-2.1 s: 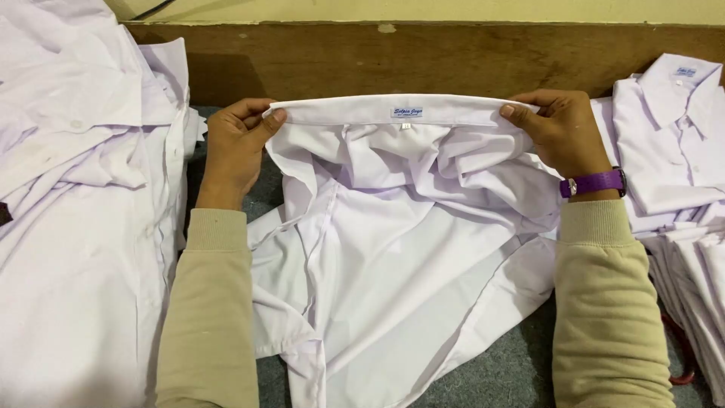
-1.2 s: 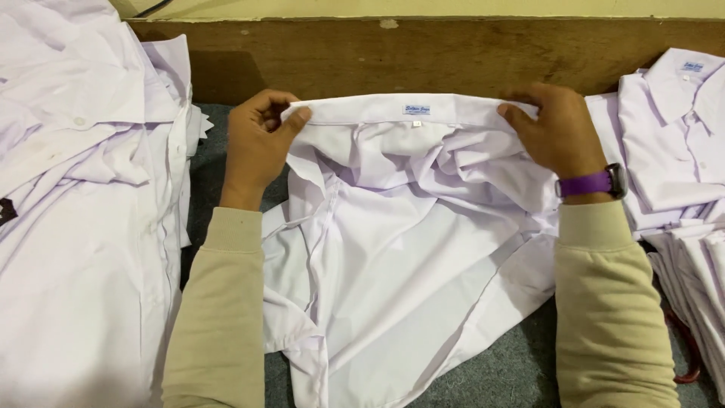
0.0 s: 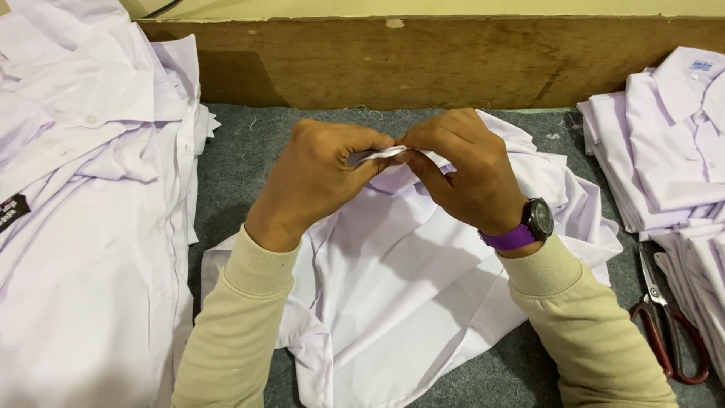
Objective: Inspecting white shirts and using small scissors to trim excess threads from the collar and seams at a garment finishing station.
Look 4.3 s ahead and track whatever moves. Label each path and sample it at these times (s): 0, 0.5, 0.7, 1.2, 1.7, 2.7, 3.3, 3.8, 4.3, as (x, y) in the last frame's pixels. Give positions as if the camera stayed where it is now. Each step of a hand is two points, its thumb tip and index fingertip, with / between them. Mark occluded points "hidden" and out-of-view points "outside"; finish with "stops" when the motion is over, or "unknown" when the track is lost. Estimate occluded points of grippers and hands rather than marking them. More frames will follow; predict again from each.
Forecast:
white collared shirt: (406, 244) (407, 243) (408, 243) (402, 234) (397, 228) (402, 246) (402, 248) (405, 253) (404, 254)
left hand: (396, 157)/(397, 151) (404, 160)/(400, 136) (399, 147)/(397, 144) (301, 72)/(296, 73) (233, 59)/(227, 60) (394, 152)/(398, 147) (394, 152)/(387, 167) (407, 166)/(398, 182) (400, 168)/(388, 184)
right hand: (404, 147)/(407, 147) (410, 144)/(408, 143) (408, 144)/(410, 145) (438, 125)/(444, 121) (484, 108)/(485, 107) (451, 146)/(450, 120) (453, 139)/(457, 125) (417, 167)/(429, 161) (423, 166)/(423, 158)

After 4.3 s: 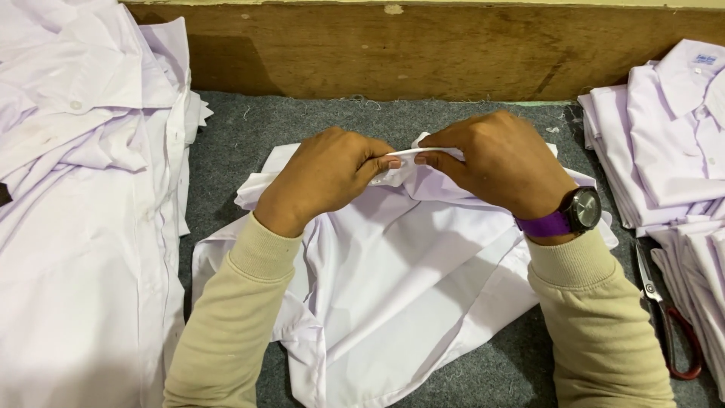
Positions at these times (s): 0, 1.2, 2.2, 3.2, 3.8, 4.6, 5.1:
scissors with dark red handles: (655, 306) (655, 306) (655, 306) (655, 306) (655, 306) (655, 306) (651, 323)
left hand: (396, 159)/(384, 176) (345, 129)/(340, 126) (381, 161)/(392, 141) (358, 170)/(352, 148) (353, 253)/(343, 236) (383, 248)/(392, 209) (283, 186)/(283, 161)
right hand: (420, 158)/(420, 150) (482, 109)/(486, 108) (407, 150)/(405, 147) (432, 166)/(438, 141) (448, 250)/(443, 229) (616, 315)/(635, 284) (637, 339)/(657, 297)

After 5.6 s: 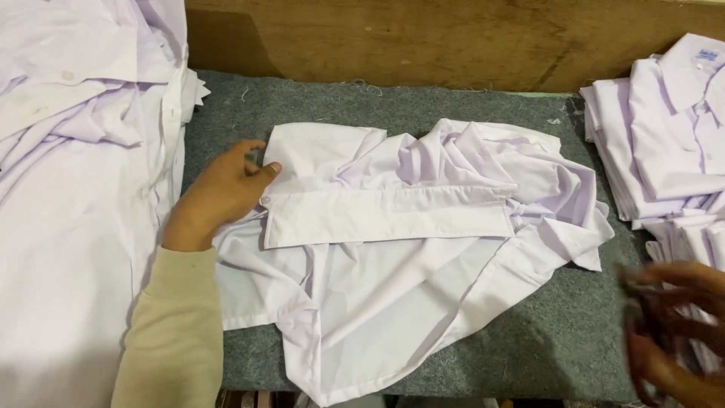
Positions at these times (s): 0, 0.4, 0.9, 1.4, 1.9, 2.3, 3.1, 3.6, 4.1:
white collared shirt: (397, 240) (402, 238) (402, 226) stops
scissors with dark red handles: (646, 329) (366, 204) (365, 193) (366, 197) (371, 201) (372, 202) (374, 206) (370, 216) (383, 215)
left hand: (277, 164)/(266, 145) (280, 196)/(270, 159) (332, 215)/(331, 179) (341, 218)/(331, 184) (340, 216)/(331, 184) (342, 218)/(334, 185) (335, 214)/(328, 182) (326, 201)/(314, 166) (334, 204)/(317, 168)
right hand: (603, 337)/(620, 262) (376, 228)/(371, 191) (376, 218)/(374, 196) (381, 218)/(378, 202) (382, 221)/(385, 207) (380, 226)/(387, 215) (379, 229)/(385, 212) (374, 247)/(380, 222) (381, 250)/(389, 214)

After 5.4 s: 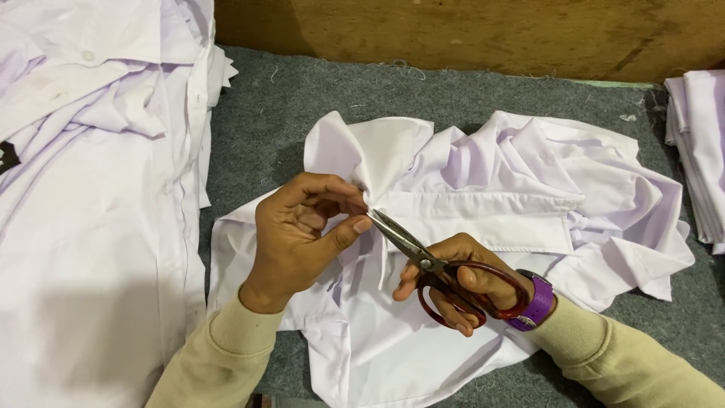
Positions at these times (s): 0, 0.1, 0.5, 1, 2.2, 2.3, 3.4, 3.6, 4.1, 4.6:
scissors with dark red handles: (437, 270) (437, 270) (436, 269) (436, 269) (435, 267) (435, 268) (438, 240) (445, 263) (440, 280) (431, 257)
left hand: (370, 222)/(354, 188) (369, 221)/(353, 189) (369, 226)/(349, 191) (371, 225)/(353, 195) (374, 228)/(354, 196) (374, 229)/(354, 194) (381, 224)/(377, 200) (385, 232)/(383, 208) (398, 243)/(403, 209) (397, 238)/(395, 212)
right hand: (469, 272)/(410, 281) (469, 272)/(410, 282) (460, 272)/(406, 278) (460, 272)/(404, 275) (460, 274)/(405, 276) (460, 273)/(404, 276) (425, 254)/(427, 221) (419, 280)/(416, 229) (414, 307)/(410, 239) (409, 284)/(419, 243)

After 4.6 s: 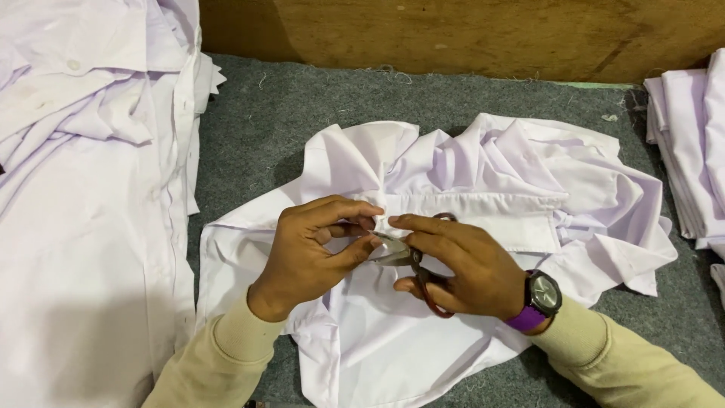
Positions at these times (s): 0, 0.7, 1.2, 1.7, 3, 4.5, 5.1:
scissors with dark red handles: (417, 257) (422, 236) (418, 235) (417, 235) (488, 204) (419, 240) (427, 232)
left hand: (383, 239)/(381, 213) (380, 234)/(381, 218) (375, 232)/(377, 219) (373, 231)/(376, 221) (368, 223)/(370, 211) (375, 235)/(379, 221) (375, 234)/(378, 223)
right hand: (397, 284)/(405, 243) (416, 237)/(413, 217) (416, 237)/(408, 215) (419, 239)/(409, 217) (456, 198)/(467, 170) (416, 241)/(412, 220) (415, 237)/(414, 212)

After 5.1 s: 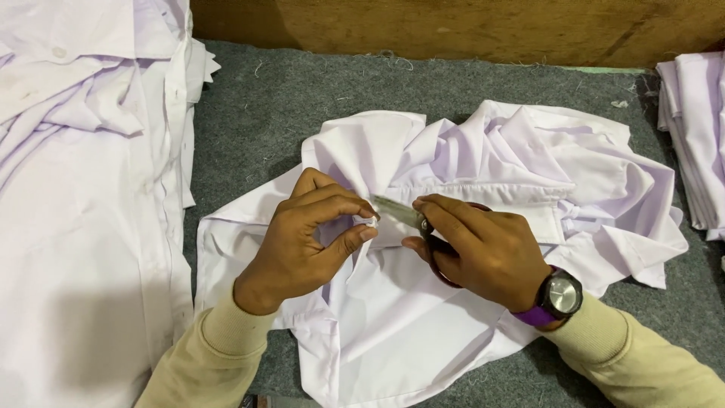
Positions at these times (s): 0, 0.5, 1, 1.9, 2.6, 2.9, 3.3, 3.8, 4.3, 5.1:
left hand: (374, 227)/(376, 216) (337, 193)/(347, 177) (346, 204)/(348, 179) (356, 204)/(336, 160) (369, 215)/(346, 174) (366, 217)/(341, 178) (366, 216)/(340, 182) (366, 220)/(341, 193) stops
right hand: (415, 230)/(414, 204) (406, 240)/(411, 210) (407, 236)/(410, 210) (406, 238)/(409, 211) (408, 231)/(409, 206) (410, 231)/(407, 205) (407, 236)/(405, 211) stops

